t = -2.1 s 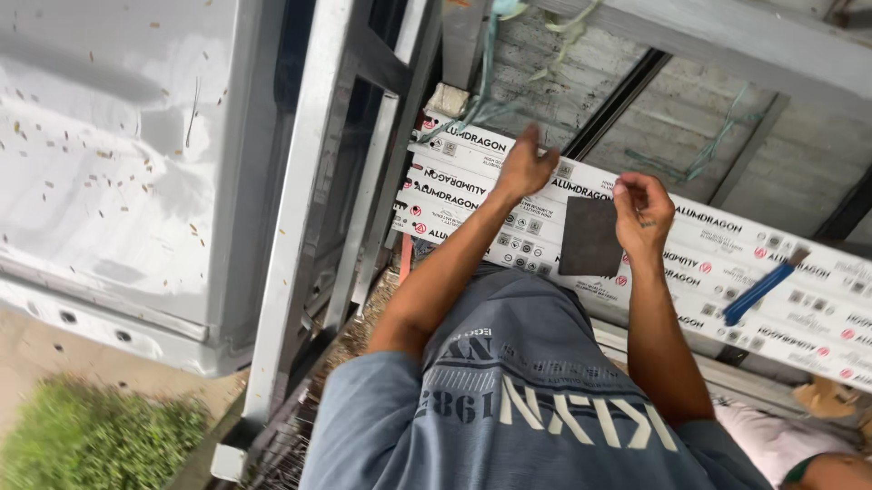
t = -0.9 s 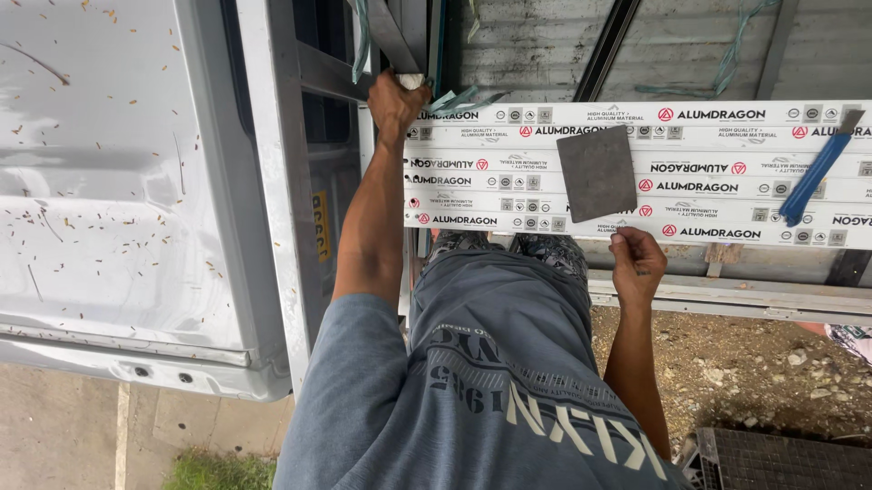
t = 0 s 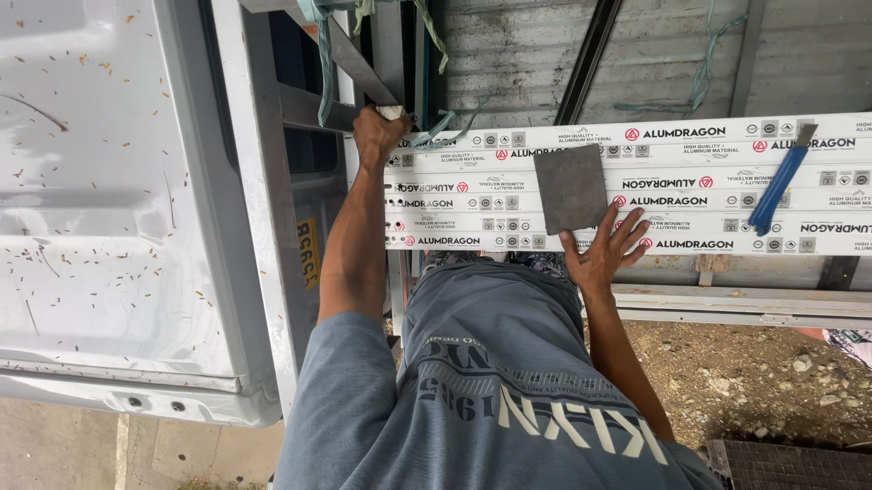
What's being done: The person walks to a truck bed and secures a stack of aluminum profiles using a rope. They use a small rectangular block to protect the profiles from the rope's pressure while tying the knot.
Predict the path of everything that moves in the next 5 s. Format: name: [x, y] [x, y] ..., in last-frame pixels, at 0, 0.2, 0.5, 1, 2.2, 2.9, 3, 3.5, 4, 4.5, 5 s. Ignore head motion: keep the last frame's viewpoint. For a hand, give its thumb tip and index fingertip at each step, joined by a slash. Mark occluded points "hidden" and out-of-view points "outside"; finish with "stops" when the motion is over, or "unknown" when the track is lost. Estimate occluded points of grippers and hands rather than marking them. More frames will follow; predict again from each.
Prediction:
dark gray rectangular pad: [571, 188] [571, 188] [571, 188] [571, 188] [571, 188] [561, 184] [557, 183] [739, 253] outside outside outside
left hand: [409, 121]/[387, 116] [392, 105]/[392, 105] [373, 108]/[392, 114] [378, 117]/[398, 125] [380, 115]/[395, 120] [469, 172]/[446, 144] [519, 186]/[496, 153] [737, 260]/[743, 238] outside outside outside
right hand: [562, 232]/[617, 205] [564, 234]/[619, 208] [595, 219]/[636, 206] [423, 166]/[443, 142] [492, 189]/[512, 144] [561, 205]/[598, 194] [574, 206]/[590, 198] [733, 277]/[744, 252] outside [861, 320]/[859, 315] outside

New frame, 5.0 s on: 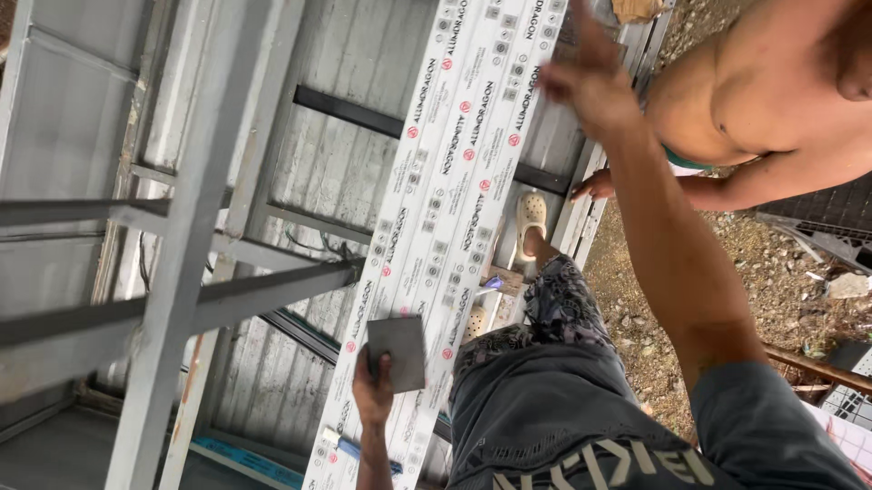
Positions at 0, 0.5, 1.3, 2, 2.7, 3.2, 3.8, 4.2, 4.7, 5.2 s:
dark gray rectangular pad: [396, 353] [478, 129] [474, 100] [451, 114] [481, 85] [488, 11] outside outside stops
blue utility knife: [352, 449] [352, 449] [352, 449] [352, 449] [405, 195] [436, 44] outside outside outside outside
left hand: [387, 356]/[374, 343] [466, 130]/[446, 123] [448, 143]/[416, 153] [349, 374]/[333, 412] [430, 169]/[425, 193] [475, 10]/[467, 21] outside outside outside outside
right hand: [546, 91]/[556, 44] [621, 212]/[615, 201] [559, 75]/[537, 44] [486, 141]/[459, 106] [511, 97]/[480, 81] outside outside outside outside outside

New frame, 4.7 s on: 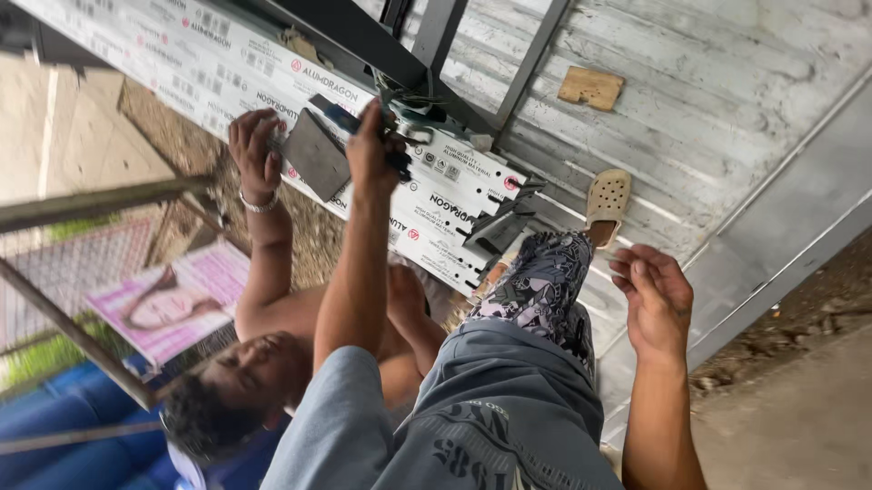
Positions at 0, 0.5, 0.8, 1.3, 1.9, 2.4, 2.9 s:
blue utility knife: [352, 125] [391, 183] [417, 188] [467, 197] [535, 209] [489, 146] outside
left hand: [381, 106]/[384, 97] [413, 129]/[410, 132] [416, 151]/[403, 132] [432, 142]/[419, 122] [416, 144]/[407, 149] [494, 148]/[466, 166] [521, 10]/[486, 31]
right hand: [635, 263]/[639, 249] [628, 132]/[627, 125] [598, 119]/[592, 117] [563, 72]/[556, 72] [442, 69]/[439, 80] outside outside

